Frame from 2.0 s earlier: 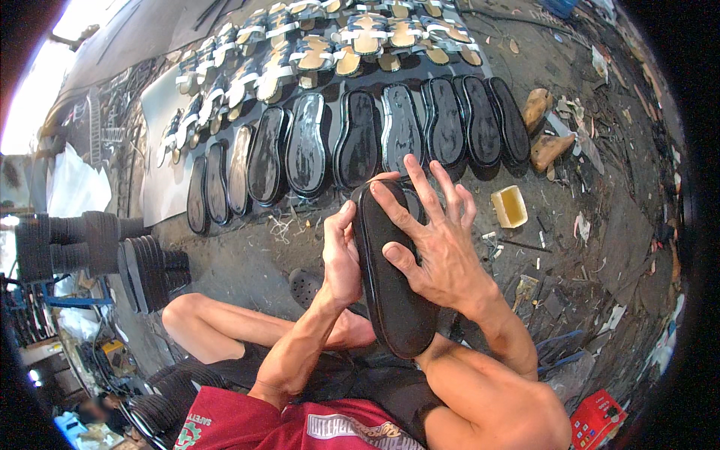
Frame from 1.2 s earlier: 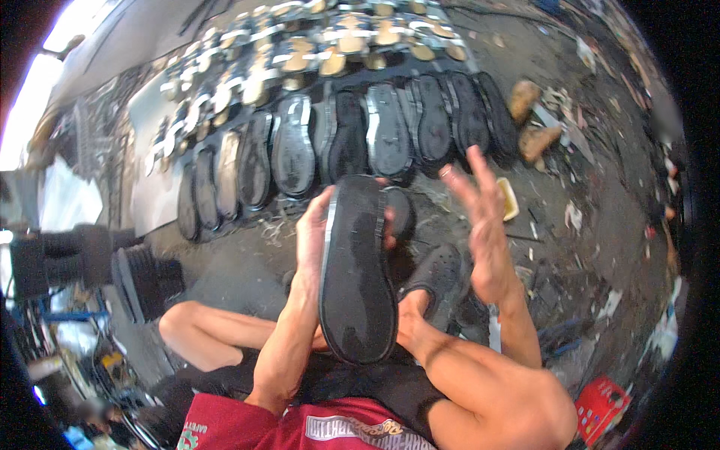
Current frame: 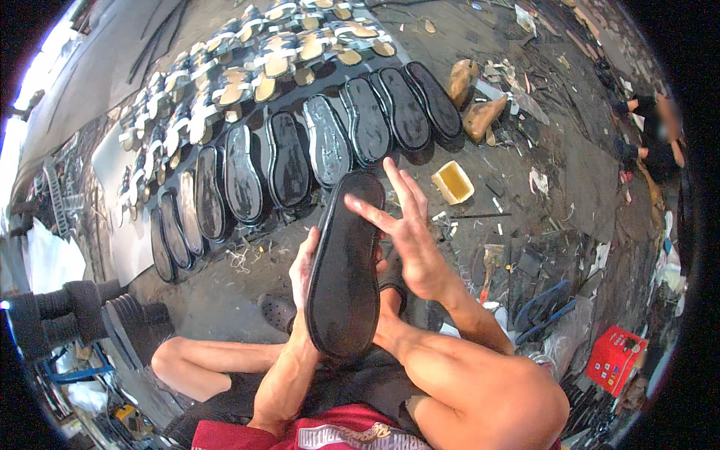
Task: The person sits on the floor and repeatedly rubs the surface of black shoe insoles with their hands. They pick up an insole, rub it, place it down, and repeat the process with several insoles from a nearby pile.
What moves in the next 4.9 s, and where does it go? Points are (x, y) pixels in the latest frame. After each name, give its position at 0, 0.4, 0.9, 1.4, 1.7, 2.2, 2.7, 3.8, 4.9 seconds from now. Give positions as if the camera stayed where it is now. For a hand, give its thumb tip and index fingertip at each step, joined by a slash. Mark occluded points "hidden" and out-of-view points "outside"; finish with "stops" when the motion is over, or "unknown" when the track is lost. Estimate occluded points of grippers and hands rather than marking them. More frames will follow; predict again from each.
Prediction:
black shoe insole: (345, 268) (348, 263) (339, 273) (333, 276) (334, 272) (328, 262) (312, 249) (336, 235) (335, 241)
left hand: (303, 228)/(357, 219) (315, 247)/(349, 226) (308, 234)/(344, 227) (309, 237)/(347, 228) (301, 231)/(343, 219) (294, 226)/(330, 208) (285, 209)/(340, 197) (298, 223)/(349, 206) (297, 225)/(336, 210)
right hand: (391, 237)/(357, 195) (352, 261)/(358, 198) (352, 235)/(347, 183) (355, 244)/(341, 198) (348, 260)/(330, 215) (333, 302)/(311, 255) (410, 275)/(375, 200) (492, 191)/(446, 180) (339, 282)/(319, 241)

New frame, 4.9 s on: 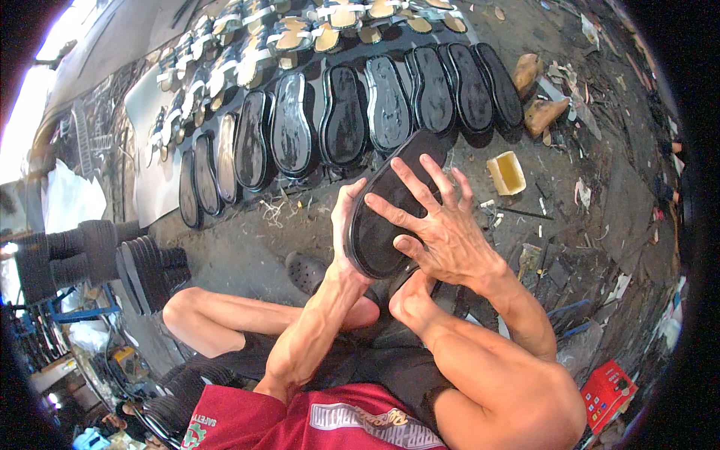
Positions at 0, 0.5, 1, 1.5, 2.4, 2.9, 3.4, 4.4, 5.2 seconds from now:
black shoe insole: (391, 206) (397, 208) (390, 200) (379, 199) (187, 179) (215, 154) (226, 154) stops
black shoe insole: hidden hidden hidden hidden (386, 213) (386, 213) (386, 213) (369, 233) (407, 210)
left hand: (352, 182)/(396, 173) (353, 179)/(388, 174) (345, 179)/(386, 170) (335, 190)/(373, 177) (188, 182)/(197, 169) (211, 164)/(219, 149) (201, 156)/(200, 148) (390, 227)/(396, 204) (407, 203)/(424, 165)
right hand: (390, 250)/(374, 203) (386, 267)/(360, 230) (396, 273)/(370, 247) (385, 278)/(365, 250) (464, 198)/(459, 182) (481, 205)/(479, 190) (520, 195)/(523, 180) (567, 198)/(523, 187) (434, 217)/(445, 154)

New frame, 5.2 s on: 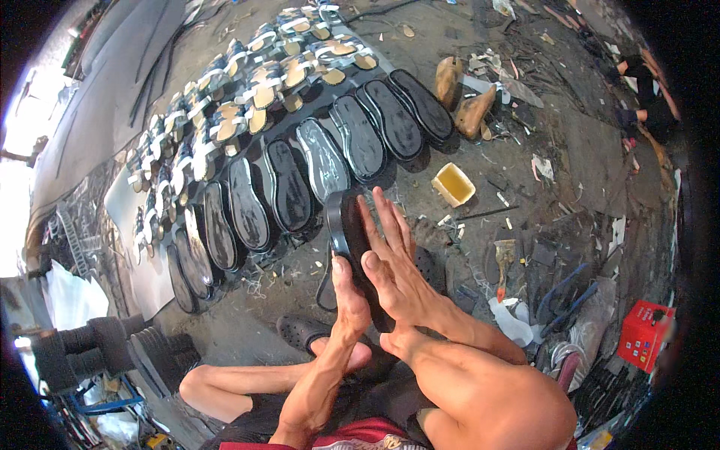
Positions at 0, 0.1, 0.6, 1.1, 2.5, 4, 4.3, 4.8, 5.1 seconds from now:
black shoe insole: (356, 256) (354, 256) (357, 270) (360, 282) (342, 293) (313, 271) (326, 257) (341, 240) (345, 243)
left hand: (338, 255)/(355, 213) (336, 250)/(353, 212) (326, 238)/(354, 218) (322, 233)/(360, 225) (305, 232)/(356, 225) (285, 262)/(328, 243) (292, 260)/(332, 239) (303, 254)/(322, 229) (308, 249)/(330, 232)
right hand: (363, 260)/(364, 200) (360, 254)/(363, 196) (351, 248)/(353, 193) (360, 239)/(347, 195) (359, 306)/(327, 272) (470, 190)/(462, 180) (493, 190)/(468, 184) (354, 302)/(346, 250) (360, 273)/(344, 227)

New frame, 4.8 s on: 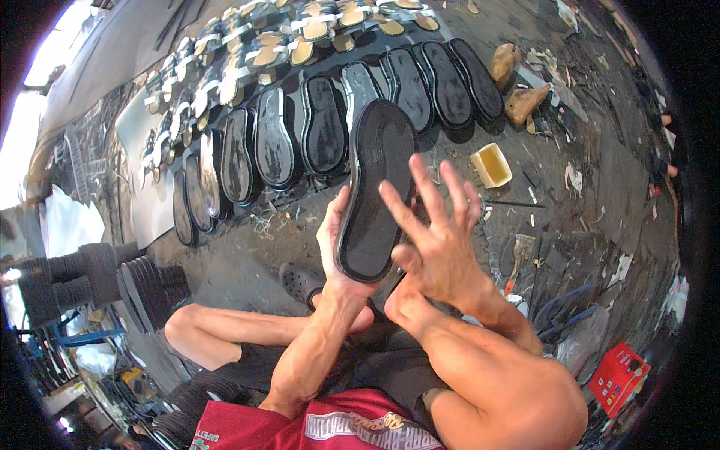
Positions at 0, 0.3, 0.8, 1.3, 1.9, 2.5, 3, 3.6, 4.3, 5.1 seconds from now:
black shoe insole: (375, 191) (375, 195) (371, 197) (379, 204) (392, 226) (356, 222) (359, 233) (350, 261) (330, 236) (353, 227)
left hand: (334, 196)/(363, 173) (338, 193)/(368, 179) (334, 201)/(362, 181) (342, 202)/(366, 189) (374, 242)/(389, 209) (285, 202)/(312, 149) (312, 194)/(328, 145) (311, 180)/(355, 164) (291, 162)/(346, 155) (312, 213)/(360, 200)
right hand: (386, 260)/(383, 202) (399, 229)/(385, 176) (374, 259)/(358, 213) (370, 276)/(347, 238) (391, 270)/(355, 239) (344, 247)/(341, 172) (347, 228)/(340, 160) (358, 225)/(339, 174) (422, 244)/(394, 187) (529, 179)/(515, 169)

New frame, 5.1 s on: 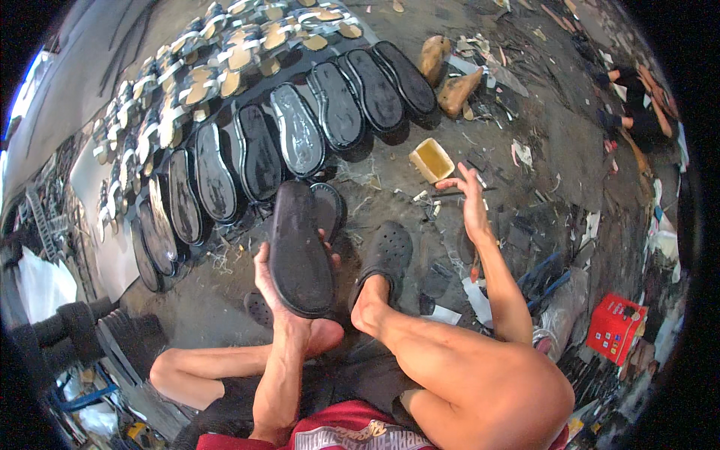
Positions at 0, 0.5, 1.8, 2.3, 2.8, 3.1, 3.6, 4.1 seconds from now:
black shoe insole: (300, 250) (328, 239) (319, 252) (320, 249) (333, 251) (310, 240) (302, 234) (284, 245)
left hand: (259, 243)/(302, 221) (279, 236)/(320, 215) (277, 231)/(318, 212) (279, 230)/(309, 212) (300, 239)/(318, 218) (269, 222)/(305, 211) (260, 230)/(301, 208) (240, 247)/(266, 228)
right hand: (473, 166)/(459, 159) (347, 234)/(331, 181) (325, 269)/(300, 230) (320, 299)/(291, 264) (338, 331)/(297, 322) (332, 317)/(297, 290) (329, 308)/(301, 273) (305, 305)/(284, 273)

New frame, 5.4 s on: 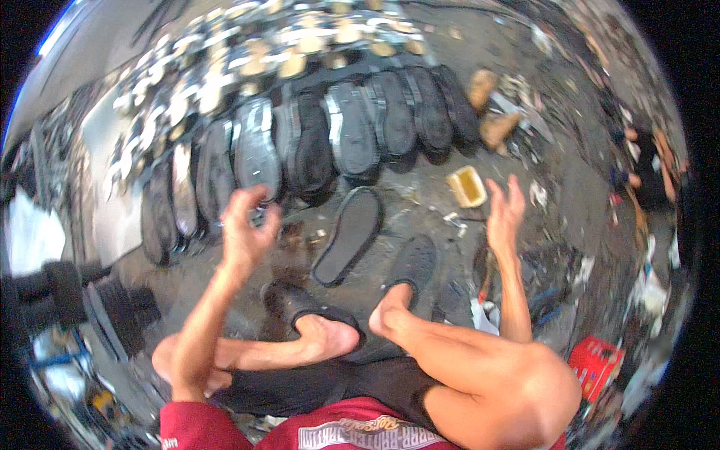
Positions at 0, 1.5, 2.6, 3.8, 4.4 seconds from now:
black shoe insole: (349, 236) (467, 247) (436, 258) (410, 272) (399, 273)
left hand: (270, 210)/(261, 187) (396, 194)/(435, 192) (386, 217)/(404, 200) (369, 200)/(409, 205) (362, 195)/(401, 197)
right hand: (495, 196)/(492, 183) (487, 207)/(457, 172) (413, 229)/(422, 174) (414, 252)/(394, 203) (406, 276)/(380, 234)

